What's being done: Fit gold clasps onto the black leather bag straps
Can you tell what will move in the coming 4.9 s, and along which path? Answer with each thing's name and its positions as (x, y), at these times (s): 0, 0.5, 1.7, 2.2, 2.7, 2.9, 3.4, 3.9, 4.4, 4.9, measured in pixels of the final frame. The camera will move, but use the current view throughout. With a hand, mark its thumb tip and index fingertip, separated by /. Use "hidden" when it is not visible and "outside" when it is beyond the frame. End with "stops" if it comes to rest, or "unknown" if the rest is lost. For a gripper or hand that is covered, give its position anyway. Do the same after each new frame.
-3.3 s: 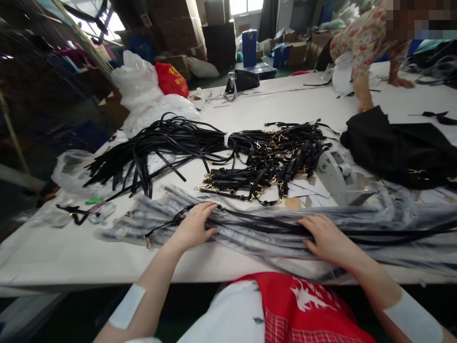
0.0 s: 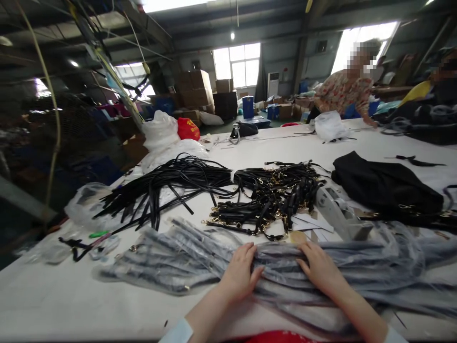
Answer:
long black leather strap: hidden hidden (290, 251) (332, 238) (311, 251) (296, 231) (322, 254) (331, 255) (345, 259) (354, 263)
left hand: (262, 269)/(258, 248) (280, 241)/(278, 228) (265, 236)/(257, 246) (254, 236)/(243, 247) (269, 253)/(266, 259) (241, 227)/(235, 236) (261, 250)/(258, 253) (261, 232)/(257, 238) (249, 219)/(250, 211) (237, 211)/(241, 209)
right hand: (300, 258)/(298, 254) (299, 234)/(296, 234) (311, 258)/(312, 270) unknown

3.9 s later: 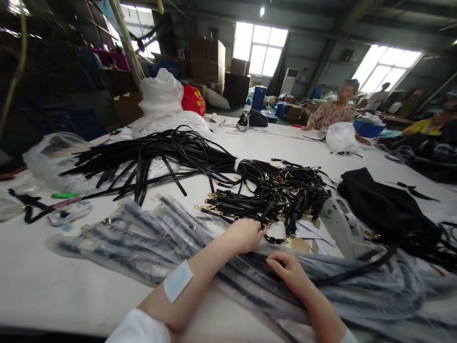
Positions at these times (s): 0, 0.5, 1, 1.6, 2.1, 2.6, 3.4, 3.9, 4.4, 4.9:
long black leather strap: (346, 275) (361, 283) (370, 289) (371, 294) (371, 289) (374, 281) (390, 271) (370, 271) (369, 271) (378, 275)
short black strap with gold clasp: hidden (242, 208) (238, 201) (240, 237) (261, 225) (285, 246) (262, 245) (262, 245) (261, 243) (269, 234)
left hand: (265, 233)/(258, 237) (250, 214)/(252, 206) (241, 203)/(245, 202) (234, 236)/(246, 232) (264, 235)/(261, 236) (296, 258)/(285, 265) (292, 265)/(284, 263) (287, 253)/(282, 258) (287, 254)/(279, 257) (284, 239)/(279, 236)
right hand: (265, 259)/(265, 269) (269, 260)/(267, 272) (272, 260)/(267, 268) (279, 256)/(273, 265) (293, 250)/(284, 256) (295, 256)/(285, 265) (346, 270)/(321, 252) (318, 257)/(306, 255) (314, 259)/(301, 256) (315, 234)/(308, 218)

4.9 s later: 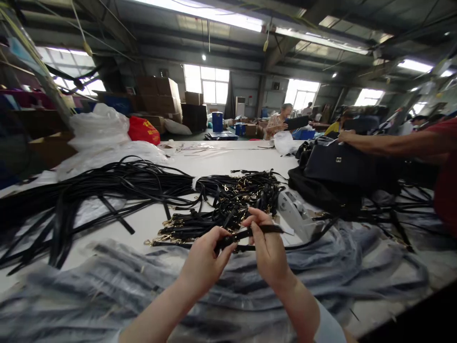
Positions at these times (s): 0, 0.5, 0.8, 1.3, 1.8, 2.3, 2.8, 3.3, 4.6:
short black strap with gold clasp: (220, 244) (223, 250) (224, 247) (224, 247) (226, 250) (224, 243) (234, 245) (218, 231) (222, 253)
left hand: (234, 244)/(231, 242) (242, 250)/(239, 245) (241, 246)/(239, 244) (241, 247)/(240, 243) (243, 251)/(243, 247) (239, 246)/(236, 244) (238, 245)/(247, 235) (210, 221)/(221, 221) (236, 258)/(234, 252)
right hand: (254, 227)/(248, 214) (265, 226)/(252, 237) (251, 231)/(258, 248) (252, 233)/(249, 241) (246, 237)/(248, 253) (247, 237)/(250, 249) (239, 252)/(240, 244) (246, 249)/(249, 246) (243, 246)/(252, 261)

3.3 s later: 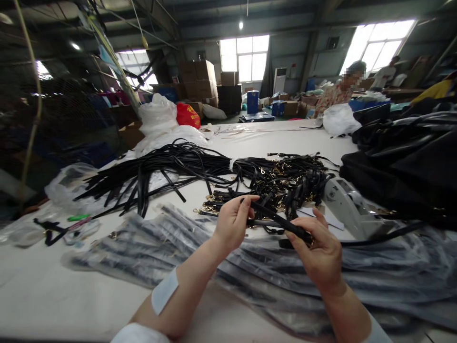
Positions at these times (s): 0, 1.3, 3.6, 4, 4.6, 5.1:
long black leather strap: hidden (377, 239) outside hidden (303, 248) (283, 245)
short black strap with gold clasp: (261, 209) (263, 230) (252, 236) (249, 222) (141, 241) (141, 241)
left hand: (252, 198)/(261, 200) (276, 238)/(274, 231) unknown
right hand: (288, 232)/(291, 229) (284, 228)/(292, 245) (278, 237)/(278, 242) (282, 236)/(285, 236) (298, 251)/(293, 236) (292, 214)/(296, 212)

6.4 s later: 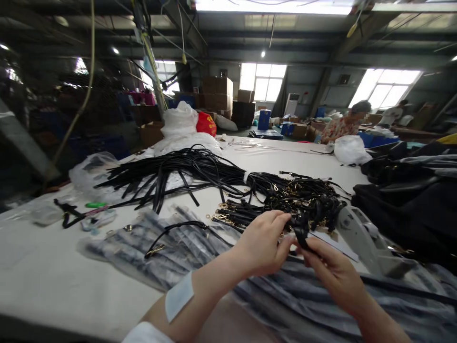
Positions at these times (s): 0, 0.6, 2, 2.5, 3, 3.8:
short black strap with gold clasp: (300, 232) (287, 238) hidden hidden hidden hidden
bunch of long black straps: hidden hidden (276, 177) (347, 255) (330, 240) (325, 266)
left hand: (293, 238)/(292, 218) (269, 259)/(261, 249) (272, 232)/(268, 205) (277, 250)/(285, 246) (263, 251)/(259, 245) (284, 260)/(277, 261)
right hand: (303, 251)/(291, 245) (295, 220)/(296, 210) (306, 190)/(310, 190) (421, 295)/(423, 295) unknown

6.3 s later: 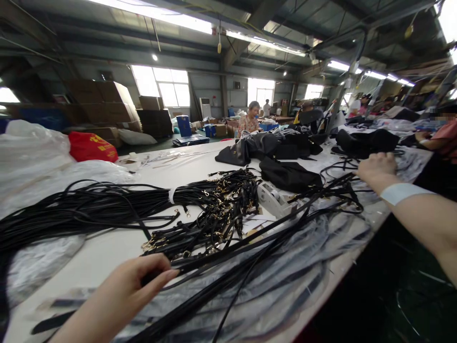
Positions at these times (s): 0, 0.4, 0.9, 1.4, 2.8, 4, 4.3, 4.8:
long black leather strap: (264, 229) (287, 228) (267, 229) (273, 234) (278, 232) (279, 231) stops
short black strap with gold clasp: hidden hidden hidden (194, 247) (216, 245) (214, 250) (213, 251) (218, 254)
left hand: (181, 267)/(170, 283) (233, 264)/(232, 272) (197, 265)/(193, 274) (197, 245)/(197, 234) (218, 245)/(220, 249) (220, 246)/(218, 255) (221, 253)/(219, 245) (223, 253)/(227, 256)

